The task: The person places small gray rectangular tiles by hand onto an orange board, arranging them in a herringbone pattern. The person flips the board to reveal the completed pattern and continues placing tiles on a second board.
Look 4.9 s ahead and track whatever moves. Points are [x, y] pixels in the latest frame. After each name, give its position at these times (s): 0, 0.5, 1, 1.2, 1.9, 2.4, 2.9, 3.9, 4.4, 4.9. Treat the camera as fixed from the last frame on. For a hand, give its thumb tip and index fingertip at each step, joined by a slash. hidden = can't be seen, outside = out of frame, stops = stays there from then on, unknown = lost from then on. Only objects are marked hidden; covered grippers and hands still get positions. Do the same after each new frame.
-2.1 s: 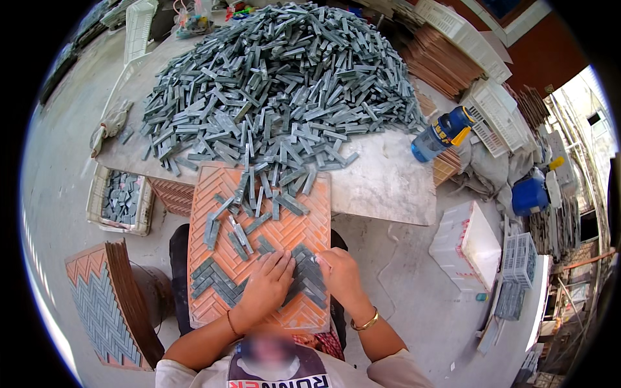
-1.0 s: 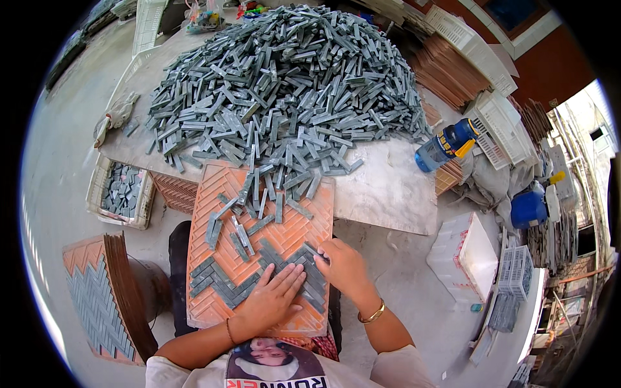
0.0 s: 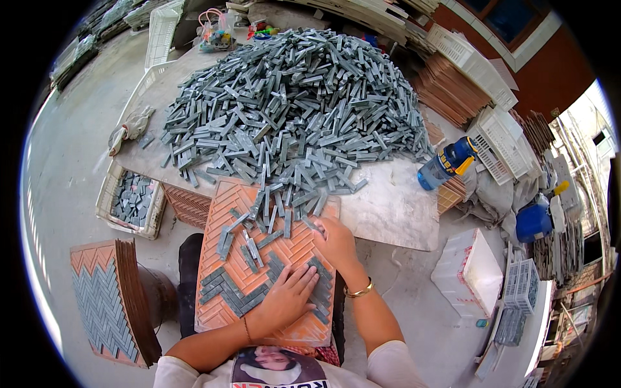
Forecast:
gray rectangular tile: [312, 225] [323, 258] [322, 256] [321, 256] hidden hidden hidden hidden hidden hidden
gray rectangular tile: [287, 224] [287, 224] [287, 224] [287, 224] [288, 221] [304, 254] [299, 265] hidden hidden hidden
gray rectangular tile: [269, 240] [269, 240] [269, 240] [269, 240] [272, 236] [275, 236] [278, 247] [328, 234] [296, 257] hidden
left hand: [312, 307]/[316, 275] [288, 313]/[290, 281] [278, 310]/[281, 285] [279, 309]/[282, 286] [279, 261]/[278, 241] [267, 251]/[265, 243] [269, 256]/[268, 244] [313, 295]/[306, 263] [300, 320]/[300, 289] [287, 316]/[291, 288]
right hand: [315, 233]/[316, 223] [325, 267]/[329, 258] [324, 261]/[329, 255] [324, 258]/[329, 256] [291, 230]/[298, 218] [314, 251]/[309, 247] [308, 259]/[303, 256] [333, 239]/[333, 230] [304, 255]/[301, 247] [289, 260]/[295, 253]

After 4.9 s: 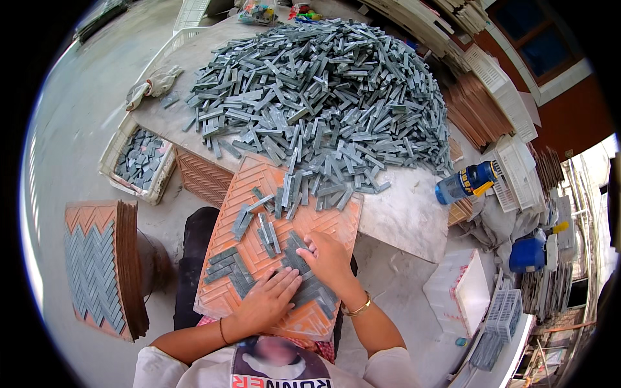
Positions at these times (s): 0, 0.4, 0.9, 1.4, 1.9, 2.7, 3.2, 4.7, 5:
gray rectangular tile: [305, 192] [305, 192] [306, 188] [301, 233] [294, 234] hidden hidden hidden hidden
gray rectangular tile: [293, 207] [293, 207] [293, 207] [293, 207] [296, 203] [326, 243] [327, 242] [320, 236] [320, 236]
left hand: [290, 306]/[300, 279] [295, 289]/[299, 259] [298, 282]/[298, 251] [299, 282]/[301, 251] [304, 280]/[305, 247] [299, 239]/[305, 231] [289, 237]/[299, 227] unknown
right hand: [301, 249]/[308, 244] [299, 238]/[305, 234] [305, 190]/[308, 184] [306, 233]/[306, 226] [288, 213]/[299, 208] [334, 246]/[329, 237] [335, 239]/[325, 232] [334, 235]/[332, 226] [329, 231]/[330, 226]

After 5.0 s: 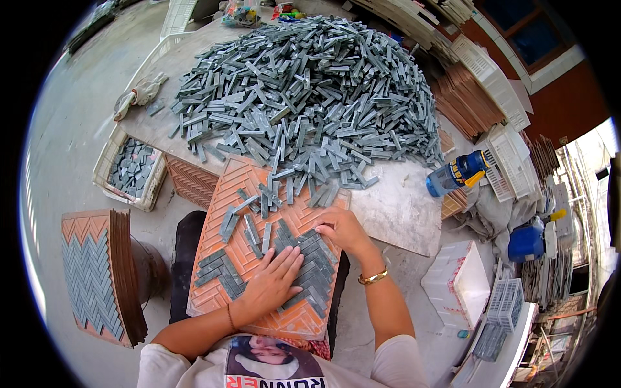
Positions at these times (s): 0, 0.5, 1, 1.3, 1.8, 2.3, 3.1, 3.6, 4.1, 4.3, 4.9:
gray rectangular tile: [317, 196] [318, 194] [296, 213] [288, 220] [289, 219] hidden hidden hidden hidden hidden hidden
gray rectangular tile: [312, 188] [312, 188] [312, 188] [312, 188] [312, 188] [312, 195] [291, 210] [294, 211] hidden hidden hidden
gray rectangular tile: hidden hidden [331, 194] [331, 194] [331, 194] [331, 194] [331, 194] [331, 194] [334, 195] [324, 224] [310, 226]
left hand: [298, 290]/[301, 257] [305, 284]/[303, 247] [300, 289]/[298, 253] [278, 290]/[277, 256] [280, 254]/[286, 226] [293, 259]/[290, 224] [288, 254]/[289, 224] [291, 244]/[292, 216] [297, 244]/[296, 216] [290, 241]/[290, 215] [294, 255]/[295, 224]
right hand: [319, 230]/[319, 225] [312, 200]/[328, 186] [301, 220]/[307, 214] [291, 228]/[297, 222] [299, 226]/[297, 221] [313, 201]/[320, 198] [294, 225]/[302, 214] [304, 202]/[308, 202] [333, 206]/[336, 198] [337, 225]/[334, 219] [320, 223]/[319, 222]

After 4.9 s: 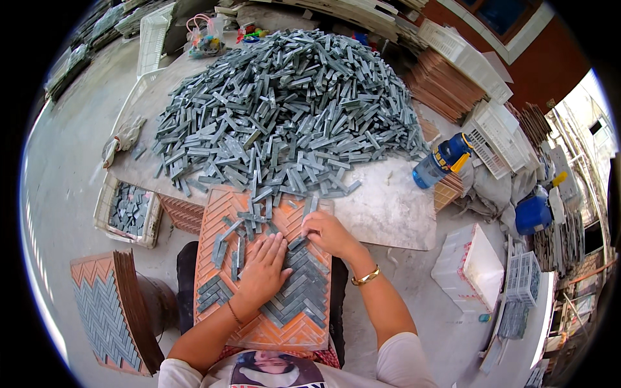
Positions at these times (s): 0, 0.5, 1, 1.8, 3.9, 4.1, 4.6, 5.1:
gray rectangular tile: [314, 203] [314, 203] [313, 205] [298, 234] [298, 234] [298, 234] hidden hidden
gray rectangular tile: [307, 206] [307, 206] [307, 206] [307, 206] [320, 252] [327, 244] [321, 228] [321, 228]
gray rectangular tile: hidden hidden [248, 270] [248, 270] [248, 270] [248, 270] [253, 270] [284, 250]
left hand: [289, 270]/[284, 241] [294, 271]/[290, 239] [300, 279]/[294, 247] unknown
right hand: [309, 236]/[308, 235] [310, 224]/[312, 220] [311, 215]/[322, 204] [311, 233]/[305, 226] [323, 261]/[328, 253] [331, 254]/[336, 248] [261, 266]/[257, 254] [287, 249]/[283, 248]

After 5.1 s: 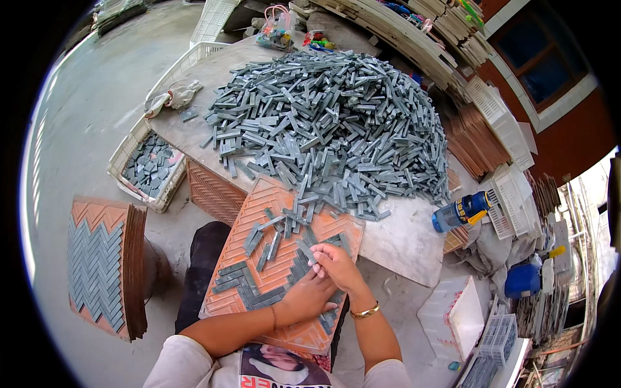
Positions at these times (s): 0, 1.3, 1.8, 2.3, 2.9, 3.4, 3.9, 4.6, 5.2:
gray rectangular tile: [308, 254] [341, 269] hidden hidden hidden hidden hidden hidden hidden
gray rectangular tile: [275, 245] [275, 245] [275, 245] [300, 241] [342, 258] [340, 259] hidden hidden hidden
right hand: [313, 254]/[307, 253] [345, 276]/[347, 270] [313, 257]/[312, 252] [294, 250]/[300, 238] [342, 265]/[347, 261] [341, 268]/[347, 265] [350, 250]/[355, 244] [347, 254]/[349, 248] [343, 234]/[345, 230]

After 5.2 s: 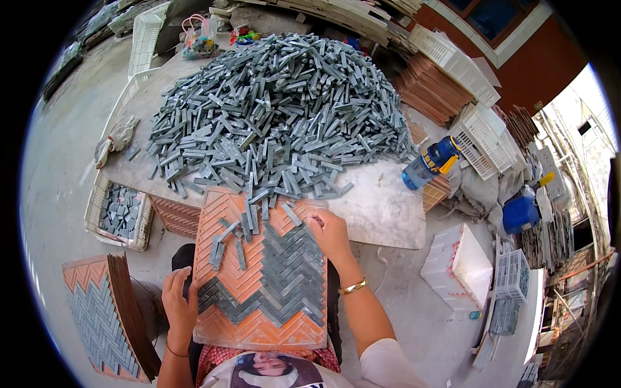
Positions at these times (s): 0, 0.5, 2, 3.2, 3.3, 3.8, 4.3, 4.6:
left hand: [197, 284]/[192, 271] [252, 266]/[239, 259] [220, 297]/[215, 286] [233, 316]/[228, 295] [232, 315]/[228, 297] [252, 317]/[249, 296] [236, 308]/[233, 293] [211, 296]/[207, 285]
right hand: [308, 221]/[310, 216] [283, 234]/[282, 235] [260, 299]/[254, 288] [265, 278]/[257, 269] [265, 281]/[259, 273] [254, 281]/[249, 276] [235, 256]/[227, 253] [234, 252]/[226, 250]

